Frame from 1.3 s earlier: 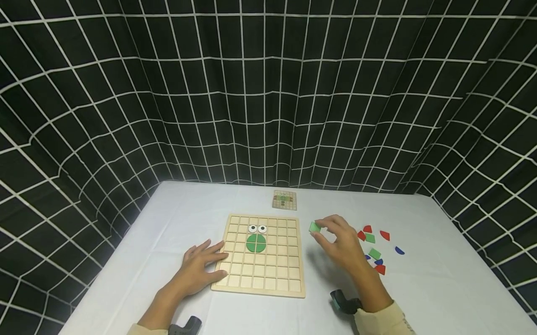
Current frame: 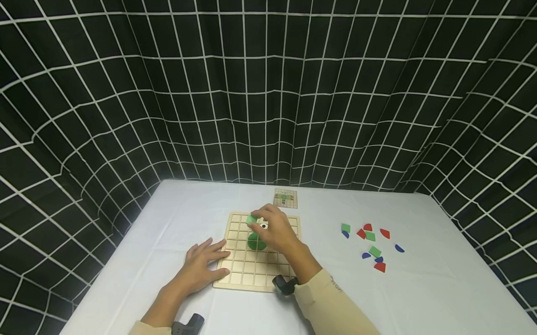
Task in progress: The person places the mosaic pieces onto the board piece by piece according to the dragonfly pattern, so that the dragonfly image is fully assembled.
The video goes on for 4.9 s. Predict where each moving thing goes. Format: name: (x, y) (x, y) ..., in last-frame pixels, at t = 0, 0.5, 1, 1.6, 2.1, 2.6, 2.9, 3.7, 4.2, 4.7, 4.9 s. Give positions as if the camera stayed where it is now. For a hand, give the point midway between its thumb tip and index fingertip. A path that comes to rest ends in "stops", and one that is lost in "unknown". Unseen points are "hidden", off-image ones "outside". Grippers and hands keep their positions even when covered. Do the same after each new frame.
green square tile: (251, 220) (243, 223) (241, 228) (242, 234) stops
right hand: (254, 221) (245, 223) (244, 229) (245, 235) (246, 227) (274, 213) (293, 213) (351, 204) (349, 216) (348, 223) (351, 224)

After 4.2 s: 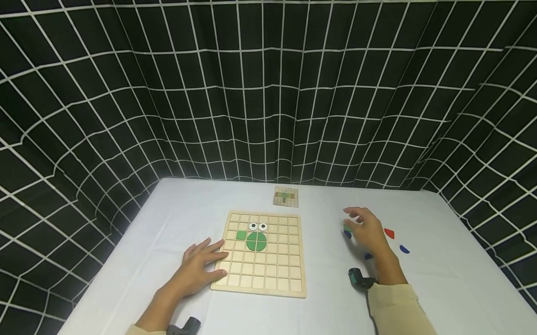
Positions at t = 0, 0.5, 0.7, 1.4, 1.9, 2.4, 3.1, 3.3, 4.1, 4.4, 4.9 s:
green square tile: (347, 227) (347, 225) (348, 226) (348, 229) (345, 228) (343, 226) (331, 211) (327, 211) (285, 219) (267, 222) (248, 230)
right hand: (351, 216) (350, 223) (353, 224) (352, 229) (351, 230) (350, 225) (338, 212) (334, 211) (290, 219) (273, 224) (252, 229)

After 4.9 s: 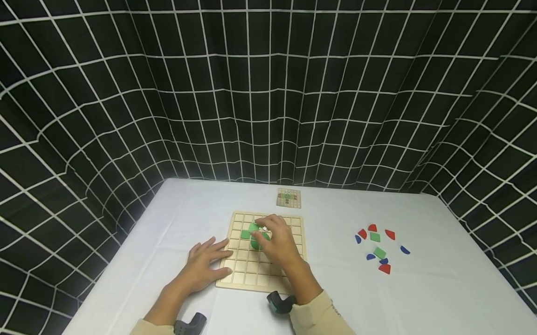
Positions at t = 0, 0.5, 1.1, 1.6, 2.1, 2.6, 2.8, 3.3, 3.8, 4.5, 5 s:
green square tile: (253, 228) (247, 235) (244, 241) stops
right hand: (258, 228) (251, 235) (248, 241) (247, 243) (249, 234) (272, 214) (285, 211) (322, 210) (363, 207) (388, 221) (398, 251)

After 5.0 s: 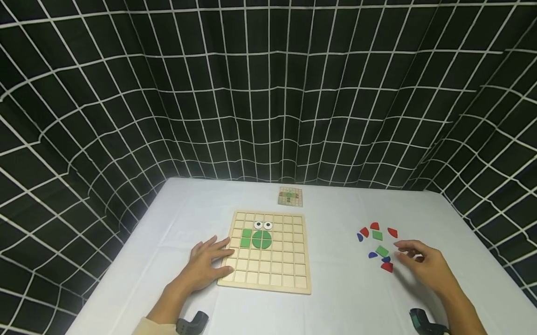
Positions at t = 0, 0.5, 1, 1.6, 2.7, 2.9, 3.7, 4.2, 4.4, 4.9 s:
red quarter-circle tile: (388, 267) (388, 267) (388, 266) (389, 266) (375, 242) (363, 235) (304, 220) (275, 213) (265, 214) (240, 218)
right hand: (400, 249) (396, 269) (395, 269) (397, 269) (382, 244) (368, 238) (310, 221) (280, 214) (270, 215) (246, 218)

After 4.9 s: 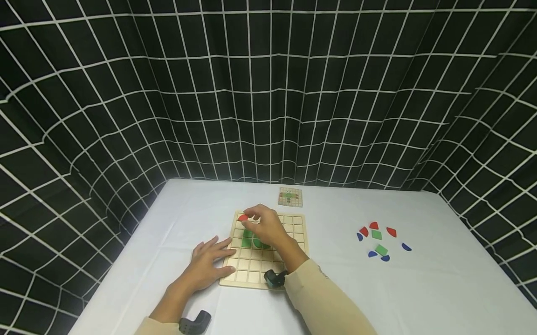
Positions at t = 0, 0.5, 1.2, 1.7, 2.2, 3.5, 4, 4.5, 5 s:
red quarter-circle tile: (243, 218) (238, 225) (238, 232) stops
right hand: (248, 218) (242, 226) (242, 233) (242, 233) (245, 217) (320, 202) (361, 201) (388, 207) (387, 216)

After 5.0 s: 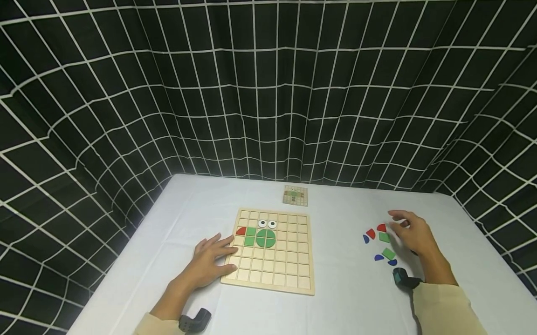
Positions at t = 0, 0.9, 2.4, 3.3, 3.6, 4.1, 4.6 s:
red quarter-circle tile: (382, 228) (382, 227) (374, 219) (326, 224) (307, 224) (272, 226) (249, 230)
right hand: (396, 219) (389, 228) (382, 223) (335, 227) (316, 227) (280, 229) (258, 232)

